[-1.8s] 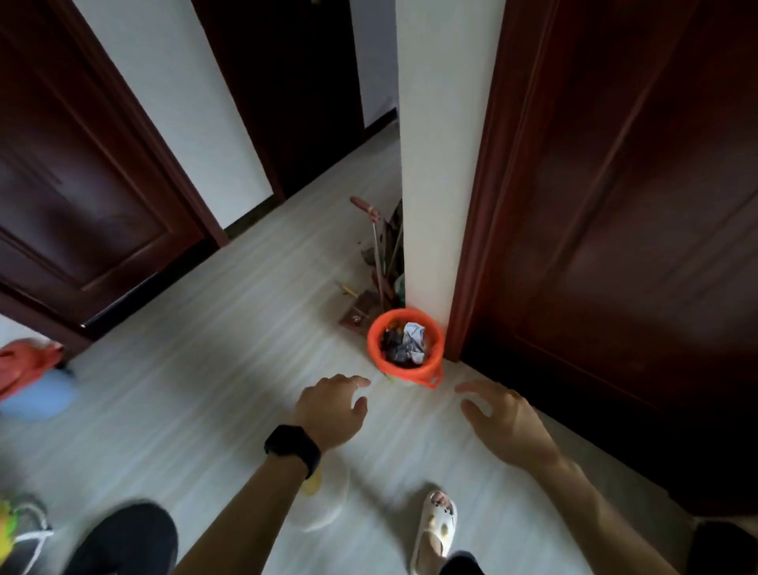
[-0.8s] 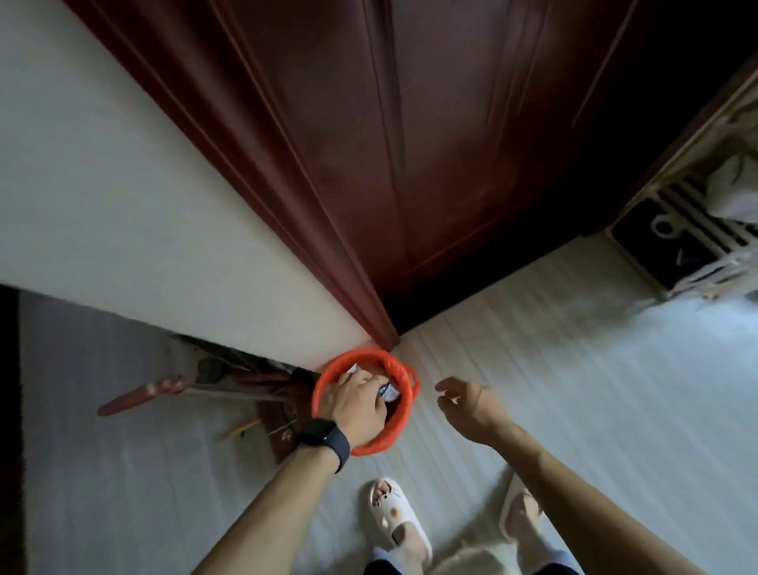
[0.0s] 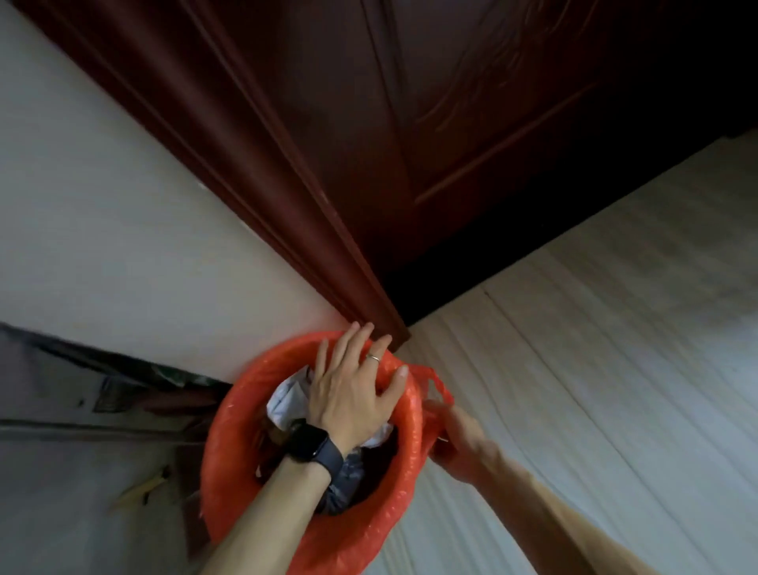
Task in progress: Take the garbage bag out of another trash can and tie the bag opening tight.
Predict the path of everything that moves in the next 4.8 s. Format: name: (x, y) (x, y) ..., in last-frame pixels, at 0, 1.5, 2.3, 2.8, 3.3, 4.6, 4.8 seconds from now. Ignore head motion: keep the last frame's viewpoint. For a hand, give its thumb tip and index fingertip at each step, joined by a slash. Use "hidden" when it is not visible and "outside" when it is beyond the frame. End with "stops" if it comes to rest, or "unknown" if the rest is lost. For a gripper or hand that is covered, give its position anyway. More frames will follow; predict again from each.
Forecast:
red plastic garbage bag with trash: (317, 456) (245, 565) (259, 556) (266, 542) outside outside outside
left hand: (401, 369)/(386, 339) (202, 533)/(236, 537) (166, 516)/(148, 527) (143, 540)/(162, 534) (236, 529)/(244, 491) (184, 490)/(193, 457) outside/(43, 412)
right hand: (415, 407)/(412, 411) (319, 505)/(314, 486) (331, 501)/(333, 497) (338, 497)/(337, 498) (231, 444)/(260, 471) (14, 348)/(37, 372) unknown

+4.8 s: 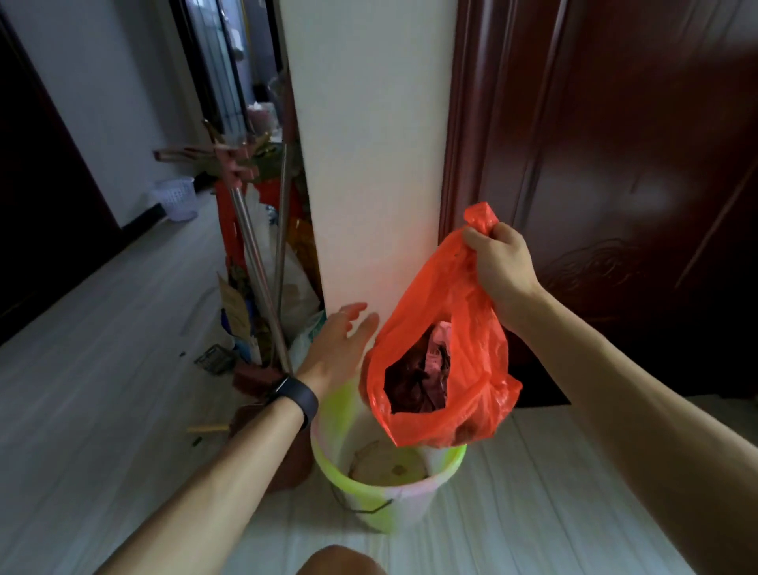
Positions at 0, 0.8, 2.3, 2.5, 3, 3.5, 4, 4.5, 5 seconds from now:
red plastic garbage bag with trash: (442, 350) (661, 540) (617, 549) (614, 553) (603, 563) (608, 558) (612, 561) (610, 565) (610, 555)
left hand: (378, 314)/(369, 303) (647, 414)/(624, 435) (612, 489)/(594, 456) (588, 448)/(593, 479) (624, 504)/(594, 490) (595, 507)/(613, 499) (631, 489)/(613, 490) (607, 514)/(625, 516) (602, 507)/(601, 511)
right hand: (463, 230)/(462, 238) (704, 409)/(687, 436) (685, 508)/(660, 514) (668, 524)/(652, 524) (655, 548)/(649, 537) (627, 510)/(613, 502) (610, 508)/(601, 514) (638, 486)/(597, 494) (636, 503)/(619, 499)

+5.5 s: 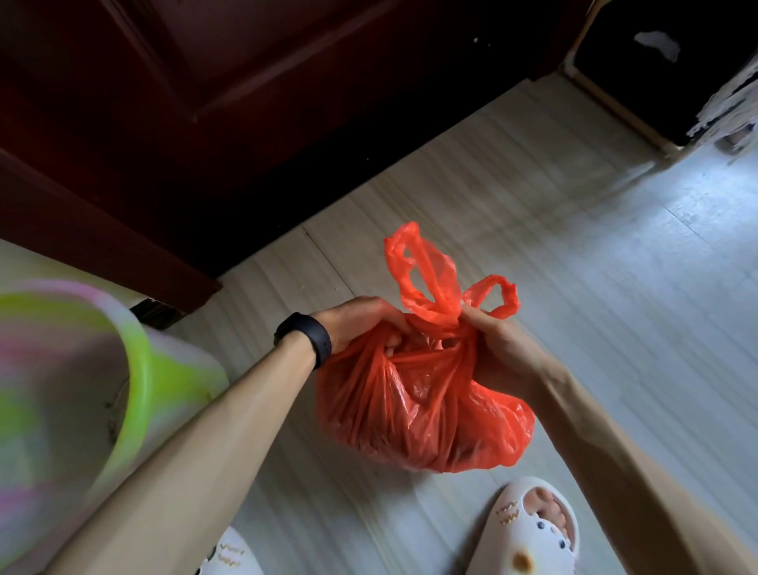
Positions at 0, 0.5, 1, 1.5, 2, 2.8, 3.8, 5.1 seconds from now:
red plastic garbage bag with trash: (423, 394) (421, 396) (424, 390) (438, 412) (491, 423) (480, 415) (447, 383) (442, 403)
left hand: (412, 333)/(411, 342) (428, 295)/(425, 361) (365, 250)/(352, 232) (309, 306)/(315, 313) (289, 330)/(302, 329) (305, 381)/(311, 407) (430, 347)/(432, 346) (444, 353)/(436, 356)
right hand: (450, 303)/(420, 313) (453, 323)/(460, 316) (452, 307)/(445, 316) (563, 380)/(577, 407) (607, 422)/(615, 417) (543, 407)/(527, 383) (461, 334)/(461, 343) (445, 361)/(444, 342)

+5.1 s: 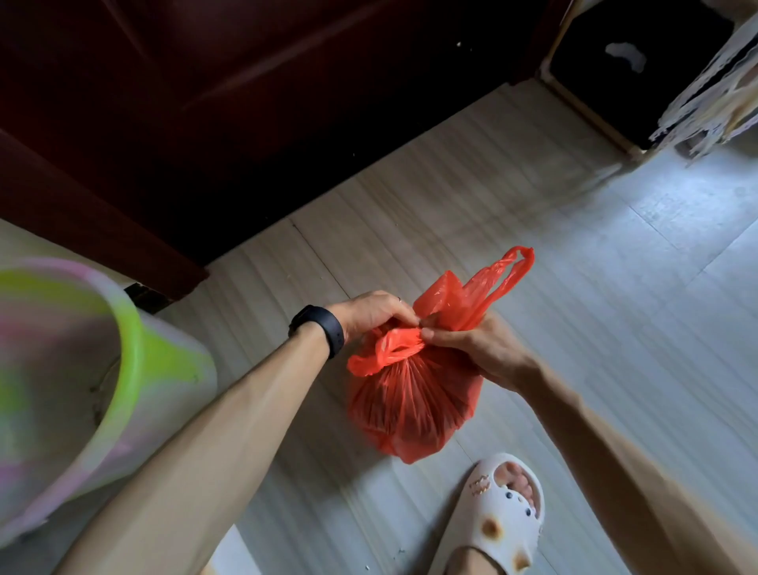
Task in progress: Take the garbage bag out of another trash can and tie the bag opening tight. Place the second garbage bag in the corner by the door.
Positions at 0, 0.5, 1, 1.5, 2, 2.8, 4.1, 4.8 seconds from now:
red plastic garbage bag with trash: (417, 377) (411, 368) (408, 354) (394, 351) (404, 348) (432, 289) hidden hidden
left hand: (419, 331)/(412, 333) (409, 292)/(405, 303) (392, 302)/(387, 305) (353, 334)/(344, 335) (415, 344)/(397, 285) (429, 355)/(405, 327) unknown
right hand: (420, 338)/(420, 322) (424, 305)/(433, 300) (412, 299)/(419, 305) (431, 334)/(434, 333) (414, 287)/(414, 281) (480, 306)/(483, 326) unknown

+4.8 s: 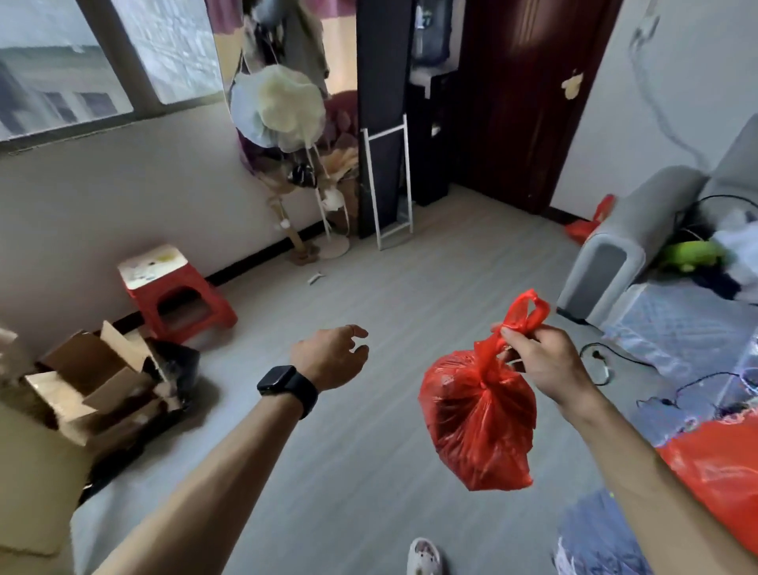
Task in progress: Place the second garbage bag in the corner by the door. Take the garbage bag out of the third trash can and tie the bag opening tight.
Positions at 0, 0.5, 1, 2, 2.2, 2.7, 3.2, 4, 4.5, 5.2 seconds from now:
red plastic garbage bag with trash: (480, 411) (473, 245) (495, 169) (558, 123) (562, 124) (560, 162) (559, 188) (577, 130) hidden hidden
left hand: (366, 346)/(367, 334) (403, 213)/(404, 211) (466, 150)/(469, 151) (537, 105)/(539, 110) (546, 109)/(548, 113) (551, 142)/(553, 141) (560, 158)/(567, 145) (595, 124)/(603, 124) (626, 112)/(635, 116) (558, 170)/(563, 178)
right hand: (501, 328)/(491, 338) (493, 208)/(486, 211) (518, 151)/(513, 156) (573, 120)/(571, 124) (573, 123)/(571, 123) (566, 162)/(563, 165) (567, 189)/(564, 192) (611, 121)/(612, 123) (607, 112)/(613, 114) (502, 164)/(506, 169)

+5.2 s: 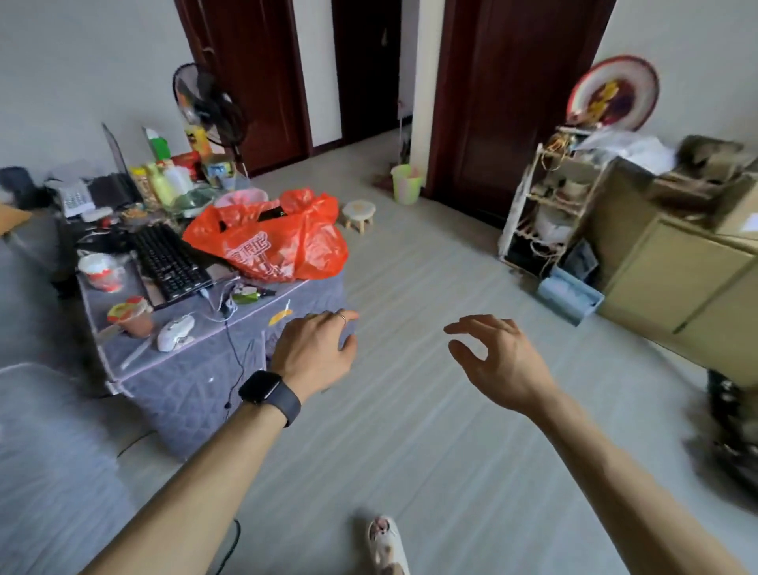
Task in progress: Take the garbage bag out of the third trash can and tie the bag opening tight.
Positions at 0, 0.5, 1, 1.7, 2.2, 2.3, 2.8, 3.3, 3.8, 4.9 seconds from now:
left hand: (352, 335)/(355, 315) (393, 198)/(395, 193) (377, 143)/(376, 140) (331, 104)/(330, 105) (304, 93)/(302, 93) (295, 91)/(293, 92) (261, 97)/(260, 100) (225, 95)/(224, 99) (199, 104)/(200, 112) (211, 162)/(212, 165)
right hand: (453, 343)/(446, 330) (452, 204)/(448, 202) (421, 137)/(416, 137) (363, 98)/(360, 98) (327, 83)/(324, 84) (318, 81)/(315, 82) (276, 76)/(274, 78) (243, 77)/(241, 80) (222, 94)/(221, 96) (232, 154)/(232, 157)

